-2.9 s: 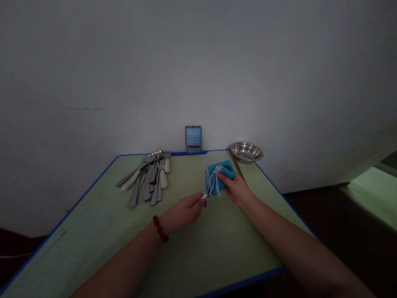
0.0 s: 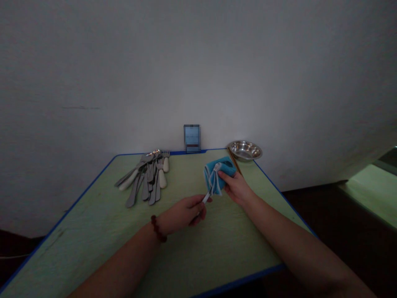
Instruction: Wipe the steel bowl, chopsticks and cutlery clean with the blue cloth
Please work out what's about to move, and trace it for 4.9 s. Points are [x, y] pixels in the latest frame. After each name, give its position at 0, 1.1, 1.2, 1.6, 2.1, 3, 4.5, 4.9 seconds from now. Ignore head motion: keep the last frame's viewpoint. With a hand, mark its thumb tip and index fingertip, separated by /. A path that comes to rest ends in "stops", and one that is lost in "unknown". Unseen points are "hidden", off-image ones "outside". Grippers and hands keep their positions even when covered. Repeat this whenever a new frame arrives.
steel spoon: [208, 194] [210, 192] [210, 192] [212, 188] [212, 186] [211, 182] stops
blue cloth: [218, 174] [224, 171] [223, 171] [227, 167] [224, 173] [224, 160] [228, 159] [225, 162]
left hand: [206, 205]/[211, 206] [207, 205]/[212, 205] [206, 205]/[211, 206] [206, 206]/[211, 205] [205, 205]/[210, 205] [209, 200]/[212, 197] [208, 200]/[213, 195] [208, 198]/[213, 193]
right hand: [219, 173]/[218, 168] [222, 170]/[222, 164] [223, 169]/[223, 164] [226, 165]/[228, 159] [232, 161]/[225, 164] [226, 173]/[217, 162] [226, 173]/[214, 163] [223, 175]/[211, 166]

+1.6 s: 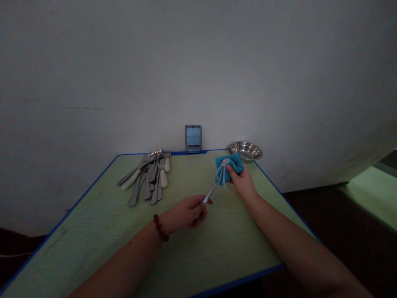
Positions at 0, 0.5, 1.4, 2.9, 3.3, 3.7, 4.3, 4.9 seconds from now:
steel spoon: [213, 189] [213, 186] [212, 183] [212, 183] [211, 182] [205, 189] [211, 182] [211, 174]
blue cloth: [228, 167] [225, 174] [225, 160] [229, 160] [226, 162] [218, 169] [229, 160] [228, 161]
left hand: [207, 206]/[212, 206] [207, 205]/[211, 205] [210, 200]/[213, 197] [210, 200]/[214, 195] [209, 198]/[214, 193] [208, 194]/[206, 197] [210, 200]/[215, 193] [209, 201]/[211, 189]
right hand: [227, 166]/[229, 160] [233, 161]/[226, 164] [227, 174]/[218, 163] [227, 174]/[215, 164] [224, 176]/[212, 167] [217, 183]/[204, 177] [226, 175]/[215, 165] [232, 175]/[225, 159]

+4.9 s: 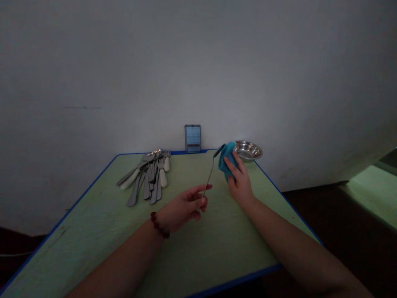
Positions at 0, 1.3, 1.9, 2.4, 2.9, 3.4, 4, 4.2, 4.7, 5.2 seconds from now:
steel spoon: [210, 174] [207, 173] [211, 176] [214, 180] [211, 184] [204, 193] [207, 188] [211, 183] [208, 186] [203, 174]
blue cloth: [228, 160] [233, 160] [231, 157] [228, 159] [222, 163] [213, 171] [219, 167] [223, 163] [220, 164] [215, 169]
right hand: [232, 174]/[224, 158] [237, 168]/[237, 151] [236, 171]/[231, 156] [229, 171]/[218, 162] [222, 176]/[210, 168] [213, 186]/[201, 180] [219, 179]/[207, 172] [224, 175]/[211, 167] [223, 177]/[209, 170] [224, 182]/[212, 168]

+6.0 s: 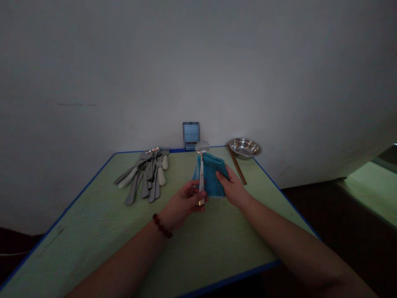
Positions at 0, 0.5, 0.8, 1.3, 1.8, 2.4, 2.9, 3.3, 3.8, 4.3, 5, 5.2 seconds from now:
steel spoon: [202, 171] [204, 172] [207, 175] [214, 175] [215, 181] [210, 197] [210, 201] [208, 199] [201, 192] [208, 199] [199, 189] [197, 187]
blue cloth: [212, 175] [211, 178] [209, 182] [210, 183] [213, 187] [211, 205] [213, 211] stops
left hand: [208, 193]/[205, 186] [209, 194]/[207, 189] [211, 198]/[208, 195] [214, 205]/[212, 202] [207, 191]/[206, 194] [193, 178]/[196, 181] [195, 182]/[196, 187] [194, 181]/[193, 186] [186, 176]/[185, 181] [194, 181]/[191, 187] [183, 174]/[183, 178] [180, 172]/[179, 175]
right hand: [216, 172]/[214, 161] [222, 164]/[213, 163] [214, 173]/[210, 171] [214, 172]/[211, 171] [215, 172]/[213, 171] [203, 190]/[200, 190] [202, 195]/[199, 197] stops

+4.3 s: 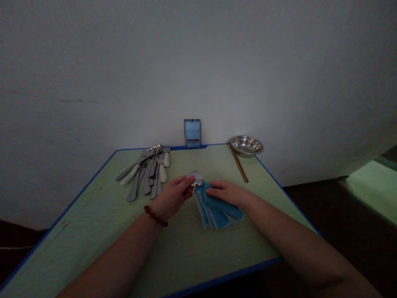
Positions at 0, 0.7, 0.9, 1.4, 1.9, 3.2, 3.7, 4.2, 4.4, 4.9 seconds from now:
steel spoon: [210, 196] [201, 186] [199, 184] [198, 183] [203, 188] [197, 183] [189, 178] [186, 176] [187, 177] [193, 180]
left hand: [196, 178]/[194, 184] [186, 171]/[185, 175] [182, 169]/[181, 172] [180, 168]/[179, 172] [187, 172]/[186, 176] [178, 169]/[177, 171] [167, 164]/[165, 167] [163, 161]/[162, 165] [165, 163]/[163, 166] [173, 166]/[171, 168]

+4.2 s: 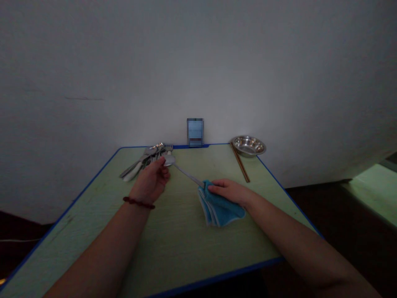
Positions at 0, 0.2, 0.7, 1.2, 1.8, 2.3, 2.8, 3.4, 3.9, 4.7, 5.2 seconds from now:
steel spoon: [187, 174] [188, 174] [194, 178] [193, 179] [189, 176] [190, 173] [188, 172] [182, 168] [178, 165] [190, 176] [207, 195]
blue cloth: [219, 204] [219, 204] [219, 205] [218, 205] [218, 205] [218, 204] [217, 205] [217, 204] [218, 205] [214, 184] [217, 174]
left hand: [164, 159]/[163, 162] [167, 160]/[165, 163] [175, 163]/[172, 166] [173, 162]/[171, 166] [166, 160]/[166, 163] [183, 170]/[180, 166] [192, 175]/[192, 174] [186, 170]/[184, 169] [182, 167]/[179, 166] [195, 175]/[194, 177] [212, 196]/[212, 197]
right hand: [207, 188]/[204, 192] [207, 188]/[204, 193] [206, 189]/[204, 192] [206, 188]/[202, 192] [207, 188]/[204, 192] [207, 185]/[204, 189] [207, 185]/[204, 190] [208, 183]/[204, 188] [208, 185]/[205, 189] [218, 167]/[213, 170] [225, 161]/[217, 162]

